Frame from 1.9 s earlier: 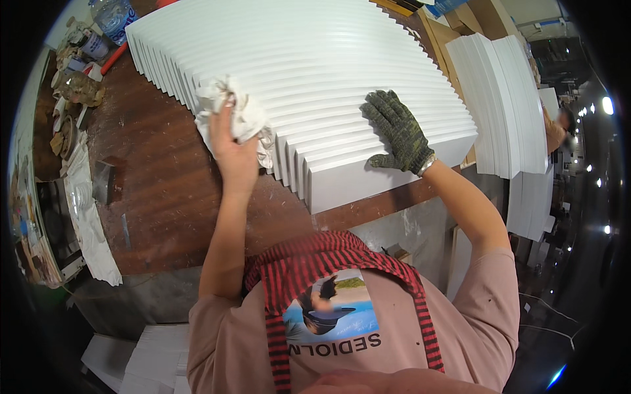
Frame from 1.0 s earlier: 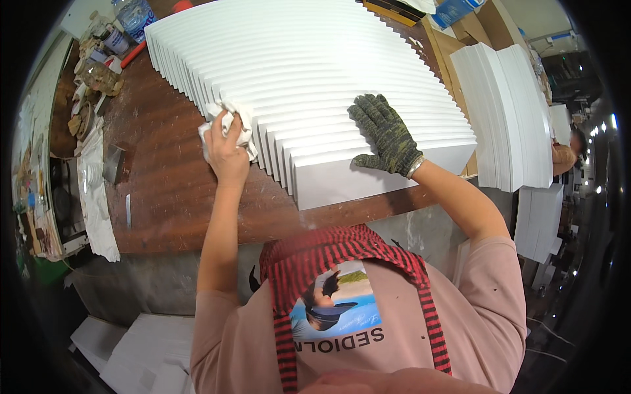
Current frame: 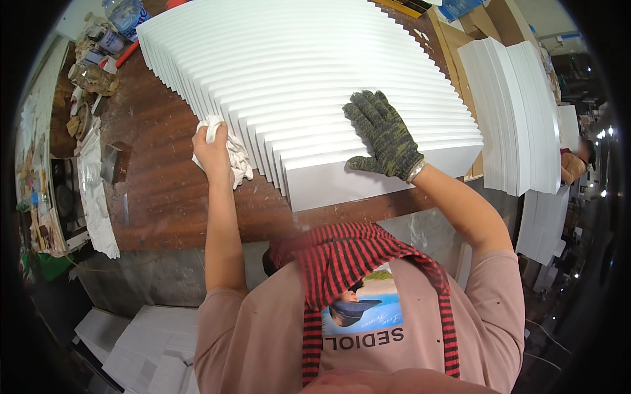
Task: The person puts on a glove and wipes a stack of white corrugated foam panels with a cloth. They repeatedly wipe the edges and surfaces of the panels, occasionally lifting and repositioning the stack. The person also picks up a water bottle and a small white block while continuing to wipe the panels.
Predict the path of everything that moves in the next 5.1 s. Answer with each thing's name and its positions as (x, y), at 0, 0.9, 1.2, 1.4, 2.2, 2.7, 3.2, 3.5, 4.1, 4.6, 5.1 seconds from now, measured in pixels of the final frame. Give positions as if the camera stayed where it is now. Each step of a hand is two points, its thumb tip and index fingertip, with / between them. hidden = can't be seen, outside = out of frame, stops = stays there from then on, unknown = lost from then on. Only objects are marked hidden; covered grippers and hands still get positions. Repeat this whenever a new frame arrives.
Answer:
white cloth rag: (224, 151) (225, 149) (224, 144) (224, 147) (223, 145) (222, 139) (226, 144) (228, 166) (268, 189) (191, 168) (198, 163)
stack of white panels: (308, 84) (308, 84) (308, 84) (308, 84) (308, 84) (308, 84) (308, 84) (308, 84) (308, 84) (308, 84) (330, 88)
left hand: (224, 126)/(214, 122) (231, 126)/(226, 125) (229, 123)/(225, 122) (230, 123)/(225, 122) (230, 124)/(226, 123) (233, 124)/(228, 125) (240, 155)/(228, 136) (240, 174)/(228, 153) (288, 199)/(284, 181) (253, 180)/(209, 151) (258, 165)/(235, 155)

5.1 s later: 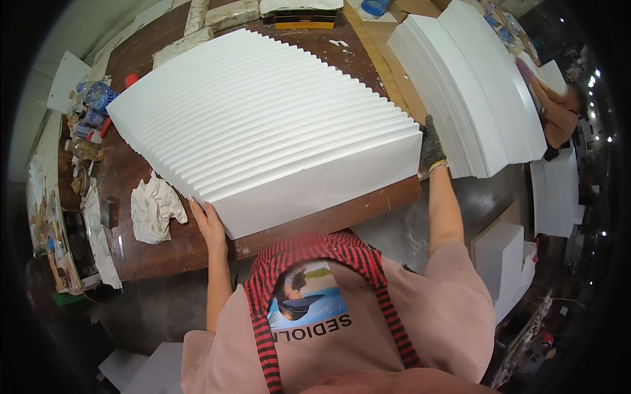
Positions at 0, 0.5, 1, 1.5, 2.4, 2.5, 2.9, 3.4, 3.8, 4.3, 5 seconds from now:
white cloth rag: (156, 208) (156, 208) (150, 206) (274, 154) (205, 184) (302, 159) (163, 192) (307, 133) (345, 117) (198, 147) (141, 208)
left hand: (204, 203)/(191, 197) (165, 209)/(172, 204) (158, 203)/(148, 196) (284, 193)/(293, 176) (226, 181)/(221, 167) (323, 180)/(330, 164) (163, 213)/(156, 206) (318, 140)/(306, 113) (331, 124)/(354, 109) (191, 146)/(184, 130) (133, 200)/(124, 193)
right hand: (427, 117)/(412, 118) (385, 129)/(379, 122) (371, 124)/(387, 107) (374, 123)/(386, 106) unknown

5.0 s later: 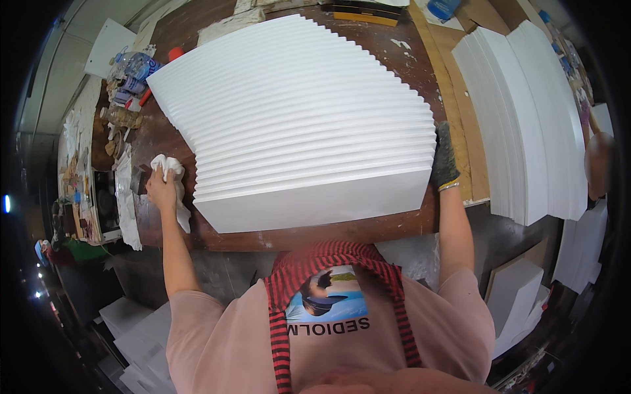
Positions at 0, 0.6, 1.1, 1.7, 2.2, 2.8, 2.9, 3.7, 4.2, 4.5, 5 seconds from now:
white cloth rag: (171, 187) (154, 161) stops
stack of white panels: (296, 118) (296, 118) (286, 119) (297, 120) (301, 123) (284, 120) (280, 119) (285, 126) (295, 126) (296, 125) (285, 125)
left hand: (166, 173)/(157, 165) (148, 108)/(152, 111) (150, 90)/(164, 87) (157, 98)/(175, 92) (193, 203)/(201, 194) (170, 198)/(182, 190) (167, 198)/(178, 191) (180, 93)/(183, 92) (183, 87)/(187, 84) (185, 82)/(191, 79) (153, 111)/(164, 108)
right hand: (441, 125)/(423, 120) (428, 80)/(412, 90) (344, 28)/(351, 42) (389, 38)/(384, 57) (446, 121)/(431, 119) (395, 120)/(392, 114) (392, 121)/(386, 110) (378, 54)/(382, 59) (381, 45)/(384, 52) (366, 43)/(380, 39) (390, 95)/(388, 84)

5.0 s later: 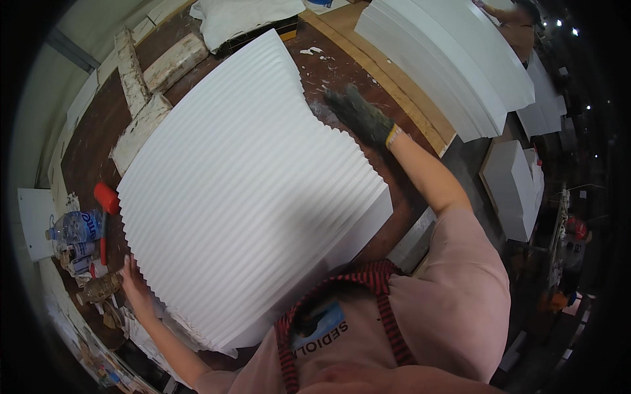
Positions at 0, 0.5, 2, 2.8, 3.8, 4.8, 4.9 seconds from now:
stack of white panels: (246, 192) (243, 204) (235, 196) (232, 211) (224, 238) (230, 211) (230, 211)
left hand: (123, 267)/(129, 254) (153, 294)/(158, 283) (123, 238)/(127, 240) (143, 277)/(147, 280) (197, 348)/(198, 336) (133, 263)/(134, 279) (132, 264)/(135, 279)
right hand: (335, 107)/(323, 97) (330, 150)/(323, 131) (281, 109)/(297, 92) (310, 226)/(330, 177) (340, 210)/(330, 197) (289, 176)/(305, 145) (291, 177)/(305, 147)

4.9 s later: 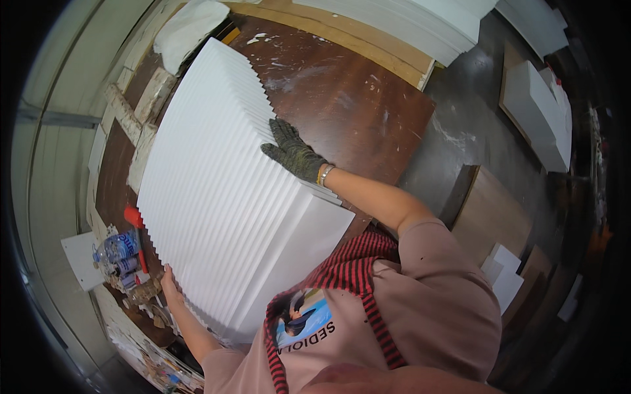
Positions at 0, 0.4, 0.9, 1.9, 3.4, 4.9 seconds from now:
stack of white panels: (229, 197) (224, 196) (216, 197) (222, 187) (217, 192) (216, 191)
left hand: (166, 264)/(170, 276) (164, 267)/(170, 280) (160, 271)/(162, 275) (284, 273)/(247, 259) (257, 278)/(224, 269) (276, 269)/(238, 263)
right hand: (262, 151)/(275, 122) (257, 151)/(267, 120) (275, 122)/(286, 90) (299, 211)/(315, 155) (314, 239)/(308, 186) (247, 153)/(258, 114)

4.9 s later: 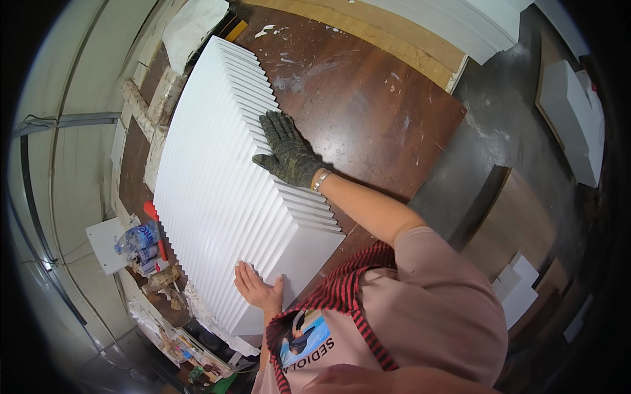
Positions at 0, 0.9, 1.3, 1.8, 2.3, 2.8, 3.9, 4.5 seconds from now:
stack of white panels: (232, 187) (233, 180) (248, 190) stops
small white block: hidden hidden hidden hidden hidden (236, 333) (281, 232) (322, 186)
left hand: (281, 273)/(246, 264) (283, 277)/(252, 270) (282, 278)/(252, 272) (292, 272)/(261, 265) (225, 317)/(216, 318) (233, 330)/(234, 333) (283, 268)/(268, 259) (279, 250)/(266, 251)
right hand: (253, 161)/(265, 117) (227, 73)/(247, 44) (251, 41)/(274, 18) (265, 71)/(255, 55) (282, 273)/(252, 267) (272, 302)/(252, 298) (290, 243)/(280, 227) (330, 192)/(317, 177)

